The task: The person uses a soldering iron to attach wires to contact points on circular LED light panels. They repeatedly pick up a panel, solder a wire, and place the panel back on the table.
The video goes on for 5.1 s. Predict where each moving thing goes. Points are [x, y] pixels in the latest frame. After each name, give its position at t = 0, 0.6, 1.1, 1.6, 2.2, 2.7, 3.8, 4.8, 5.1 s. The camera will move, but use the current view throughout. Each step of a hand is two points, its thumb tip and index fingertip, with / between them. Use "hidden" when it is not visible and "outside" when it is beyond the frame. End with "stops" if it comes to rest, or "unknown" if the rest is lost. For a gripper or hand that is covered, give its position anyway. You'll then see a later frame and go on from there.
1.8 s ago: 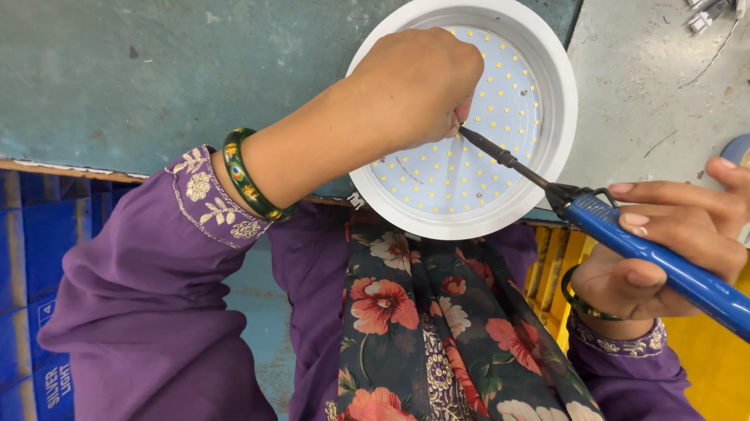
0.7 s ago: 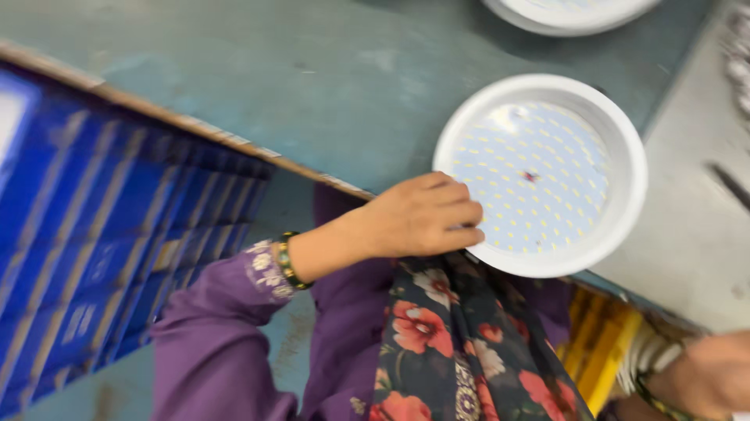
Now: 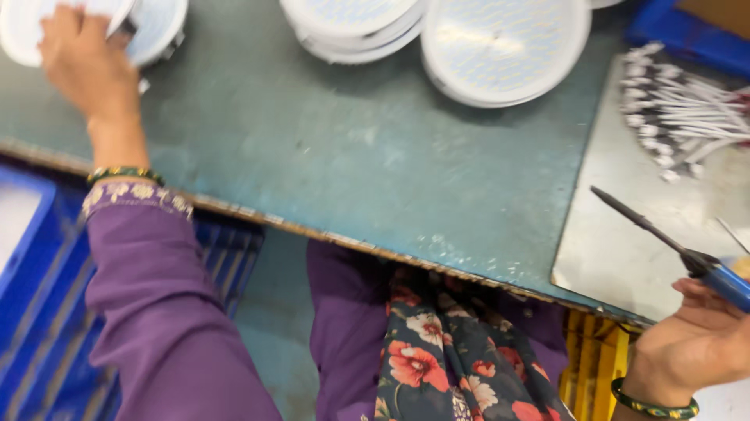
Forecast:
blue soldering iron: [709, 271] [707, 264] outside [745, 250] [598, 228] [600, 235] stops
round white LED panel: [61, 21] outside outside hidden hidden hidden hidden hidden hidden
round white LED panel: [504, 35] [504, 35] [503, 17] [489, 219] [474, 222] stops
left hand: [117, 53]/[108, 33] [448, 128]/[458, 78] [477, 83]/[482, 67] [459, 297]/[474, 283] [453, 244]/[465, 237] [469, 240]/[470, 232] [444, 237]/[448, 228] [450, 234]/[445, 224] [459, 241]/[460, 230]
right hand: outside/[721, 288] outside/[739, 288] outside outside/[733, 269] [651, 257]/[621, 228] [655, 272]/[623, 241] [651, 268]/[617, 243] stops

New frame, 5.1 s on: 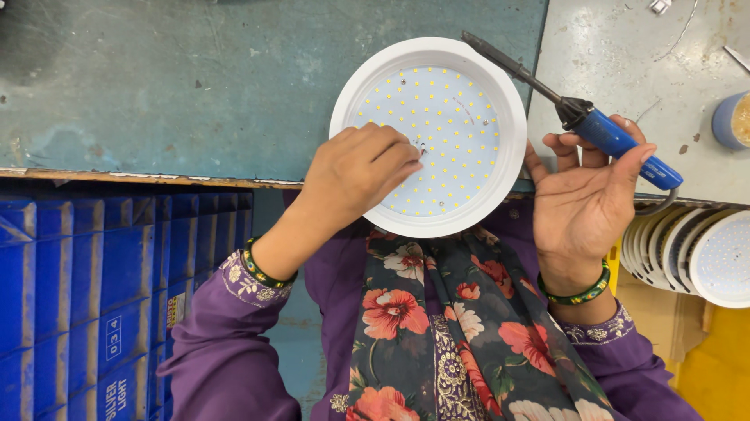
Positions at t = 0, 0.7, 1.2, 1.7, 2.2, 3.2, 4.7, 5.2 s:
blue soldering iron: [588, 122] [587, 122] [584, 123] [585, 123] [610, 127] [656, 95] [671, 254] [595, 249]
round white LED panel: [428, 138] [428, 138] [428, 138] [428, 138] [428, 138] [459, 158] [442, 164] [442, 164]
left hand: [413, 166]/[410, 153] [409, 180]/[409, 159] [399, 163]/[399, 156] [410, 159]/[407, 152] [411, 148]/[408, 143] [445, 172]/[443, 165] [435, 184]/[436, 174] [437, 181]/[432, 174]
right hand: [655, 154]/[613, 130] [654, 157]/[614, 129] [652, 157]/[610, 132] [652, 153]/[610, 128] [674, 151]/[619, 148] [722, 122]/[657, 113] outside/[696, 273] [655, 304]/[649, 260]

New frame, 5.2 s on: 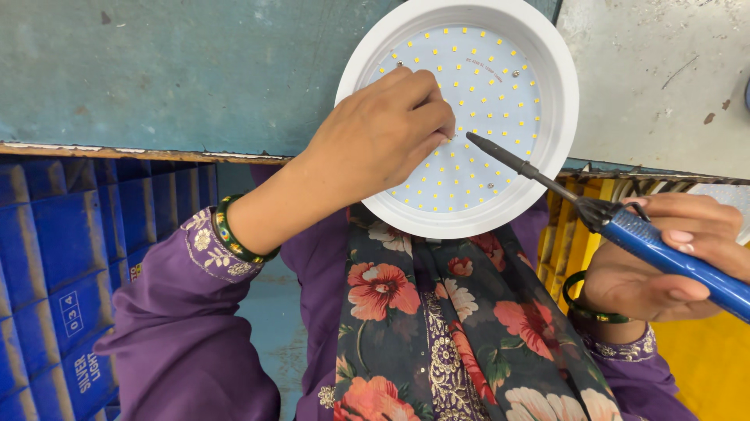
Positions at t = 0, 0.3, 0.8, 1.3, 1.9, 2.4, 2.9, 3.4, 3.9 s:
blue soldering iron: [621, 227] [626, 225] [610, 227] [599, 224] [593, 223] [583, 226] [603, 227] [591, 224] [587, 221]
left hand: [444, 139]/[439, 131] [445, 139]/[441, 129] [438, 137]/[437, 127] [442, 140]/[435, 127] [445, 139]/[437, 127] [445, 138]/[435, 124] [441, 145]/[436, 133] [433, 145]/[438, 133] [432, 150]/[440, 135]
right hand: [689, 296]/[679, 241] [700, 287]/[692, 241] [679, 286]/[671, 241] [659, 288]/[657, 237] [651, 289]/[651, 236] [635, 291]/[636, 240] [668, 300]/[667, 245] [651, 288]/[647, 238] [644, 285]/[637, 233]

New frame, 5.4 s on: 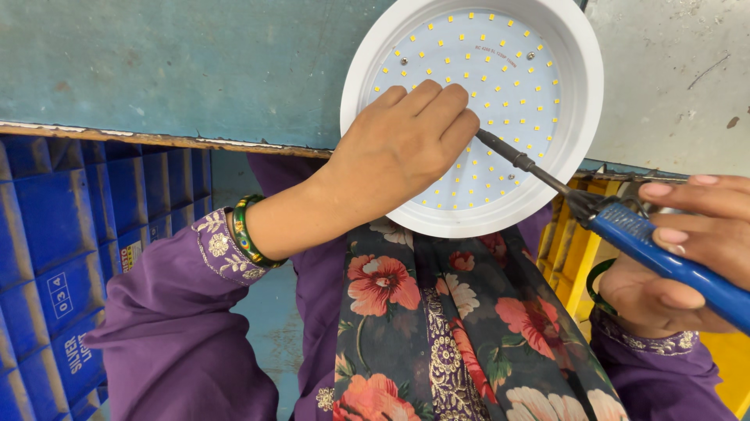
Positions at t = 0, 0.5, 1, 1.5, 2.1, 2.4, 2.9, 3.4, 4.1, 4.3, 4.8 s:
blue soldering iron: [609, 220] [623, 220] [706, 212] [739, 208] outside outside [729, 119] [735, 109] outside outside outside
round white LED panel: [471, 110] [471, 110] [471, 110] [476, 101] [465, 77] [487, 72] [442, 83] stops
left hand: [449, 138]/[458, 122] [449, 138]/[452, 128] [453, 133]/[457, 118] outside [325, 118]/[300, 61] [385, 162]/[389, 137] [480, 42]/[461, 25] [383, 7]/outside [466, 83]/[468, 61] [455, 83]/[460, 67] [437, 81]/[439, 71]
right hand: [671, 299]/[670, 236] [697, 304]/[691, 238] outside/[723, 210] outside/[737, 220] outside outside/[735, 149] outside/[726, 132] outside/[728, 135] outside outside outside

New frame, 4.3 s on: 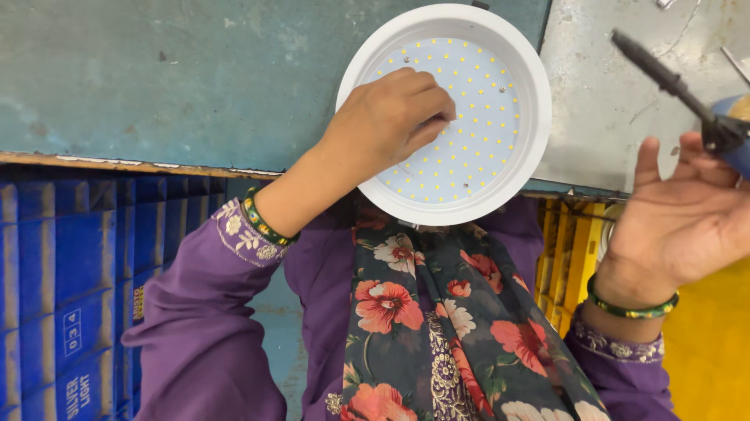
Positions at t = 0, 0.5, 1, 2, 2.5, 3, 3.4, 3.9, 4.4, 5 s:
blue soldering iron: [729, 140] [724, 158] [707, 180] [564, 213] [560, 212] [559, 210] [555, 209] [575, 210] [566, 205] [561, 203]
left hand: [442, 126]/[444, 113] [428, 125]/[429, 117] [422, 131]/[415, 122] [429, 141]/[416, 133] [428, 138]/[416, 132] [429, 136]/[417, 130] [430, 134]/[421, 128] [431, 133]/[425, 125] [428, 136]/[422, 127] [423, 137]/[430, 126]
right hand: outside/[721, 167] outside/[720, 192] outside/[702, 197] [613, 270]/[620, 226] [609, 263]/[619, 222] [606, 261]/[617, 219] [604, 258]/[615, 219] [630, 262]/[634, 221] [622, 258]/[626, 213] [608, 255]/[620, 210]

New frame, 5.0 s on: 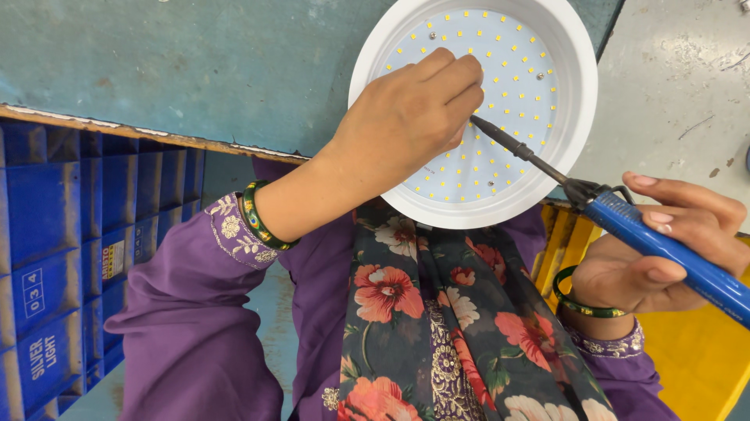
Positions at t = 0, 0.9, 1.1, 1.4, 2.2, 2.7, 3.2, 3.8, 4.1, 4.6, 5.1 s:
blue soldering iron: [606, 207] [605, 206] [600, 206] [615, 210] [726, 190] [725, 50] [713, 172] [727, 154] [731, 155] [705, 87] [647, 107]
round white LED panel: [473, 103] [473, 103] [473, 103] [473, 103] [473, 103] [315, 107] hidden hidden hidden hidden hidden
round white LED panel: hidden hidden hidden hidden hidden outside outside outside outside [462, 78] [455, 75]
left hand: [450, 115]/[462, 104] [458, 118]/[465, 106] [454, 117]/[463, 106] [458, 116]/[462, 108] [442, 164]/[460, 116] [313, 188]/[324, 179] unknown
right hand: [662, 274]/[670, 220] [664, 268]/[668, 221] [654, 268]/[652, 220] [678, 289]/[678, 222] outside/[724, 191] outside/[748, 163] outside/[732, 179] outside/[744, 168] outside outside/[745, 94] [728, 167]/[687, 112]

